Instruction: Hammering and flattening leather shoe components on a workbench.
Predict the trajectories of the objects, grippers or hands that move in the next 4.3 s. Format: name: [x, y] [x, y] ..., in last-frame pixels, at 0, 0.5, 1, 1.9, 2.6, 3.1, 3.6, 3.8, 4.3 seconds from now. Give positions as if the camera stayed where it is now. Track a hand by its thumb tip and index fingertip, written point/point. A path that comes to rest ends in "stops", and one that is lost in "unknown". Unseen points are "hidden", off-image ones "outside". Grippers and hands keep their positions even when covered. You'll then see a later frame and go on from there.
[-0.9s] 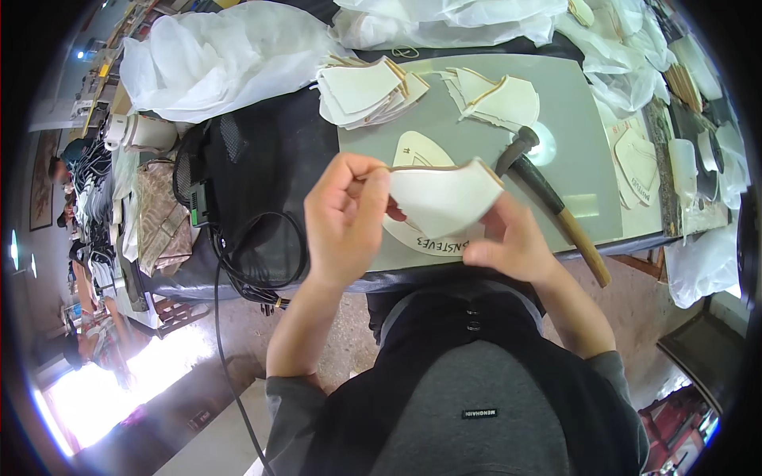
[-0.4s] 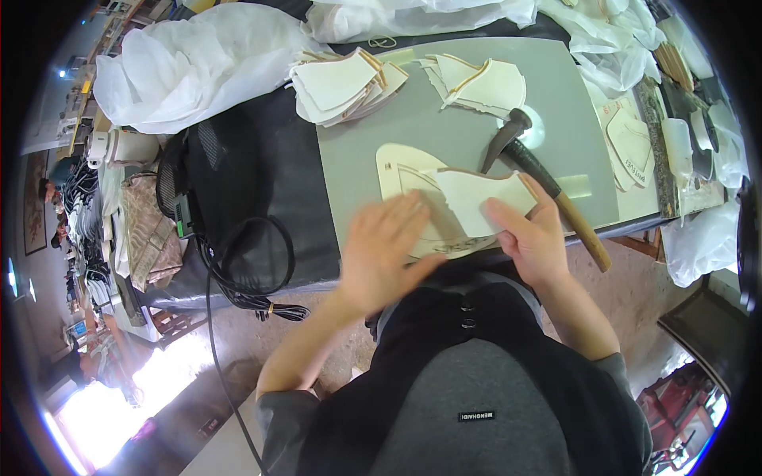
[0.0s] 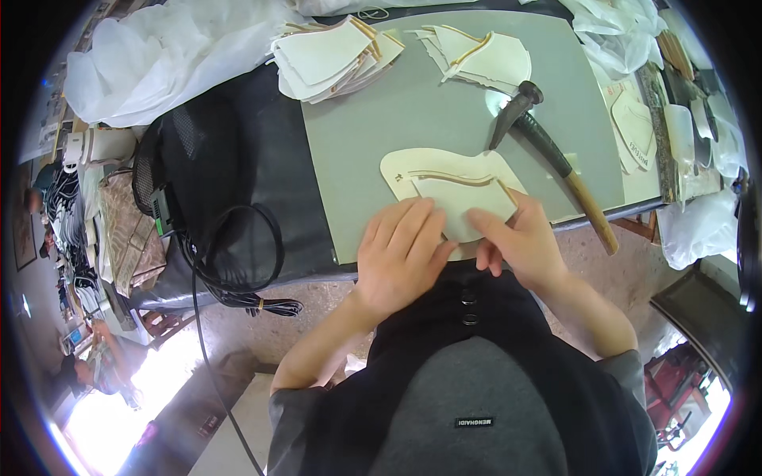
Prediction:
white leather shoe piece with tan edge: [464, 205] [467, 209] [458, 212] [456, 211] [450, 211] [452, 217] [453, 218] [449, 217] [451, 209]
left hand: [445, 242]/[437, 218] [433, 238]/[427, 227] [425, 235]/[427, 227] [423, 241]/[438, 223] [411, 212]/[417, 200] [406, 204]/[424, 182] [416, 204]/[425, 188] [417, 195]/[420, 182] [421, 189]/[423, 180]
right hand: [474, 211]/[468, 206] [496, 199]/[505, 209] [489, 206]/[504, 210] [497, 202]/[509, 203] [474, 224]/[450, 192] [479, 228]/[442, 193] [477, 230]/[444, 197] [475, 231]/[444, 197] [484, 232]/[457, 210]

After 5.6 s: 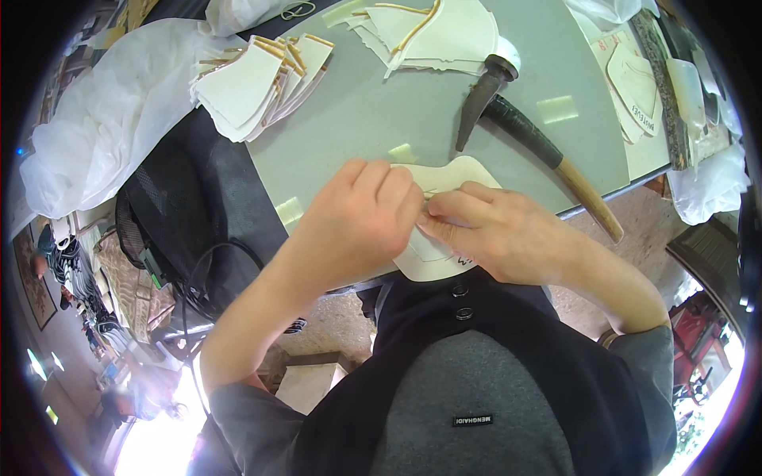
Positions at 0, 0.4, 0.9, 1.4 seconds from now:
white leather shoe piece with tan edge: [431, 236] [407, 225] [413, 227] [415, 226]
left hand: [388, 213]/[394, 204] [370, 227]/[386, 198] [378, 229]/[389, 200] [386, 229]/[395, 206]

